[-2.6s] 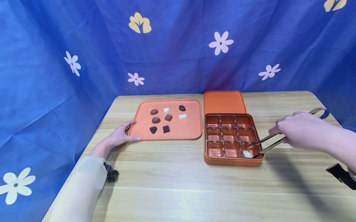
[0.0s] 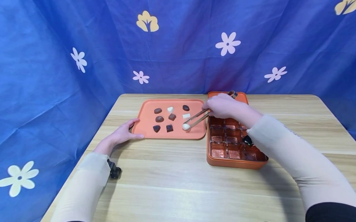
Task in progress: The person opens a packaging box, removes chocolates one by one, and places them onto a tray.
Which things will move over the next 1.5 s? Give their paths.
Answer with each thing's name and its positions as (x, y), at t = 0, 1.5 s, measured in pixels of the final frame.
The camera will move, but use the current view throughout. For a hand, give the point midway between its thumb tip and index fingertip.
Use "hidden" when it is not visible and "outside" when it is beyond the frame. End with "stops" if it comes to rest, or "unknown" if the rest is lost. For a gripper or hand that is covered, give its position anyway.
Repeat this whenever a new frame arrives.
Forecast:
metal tongs: (210, 111) (291, 114)
right hand: (198, 115) (283, 114)

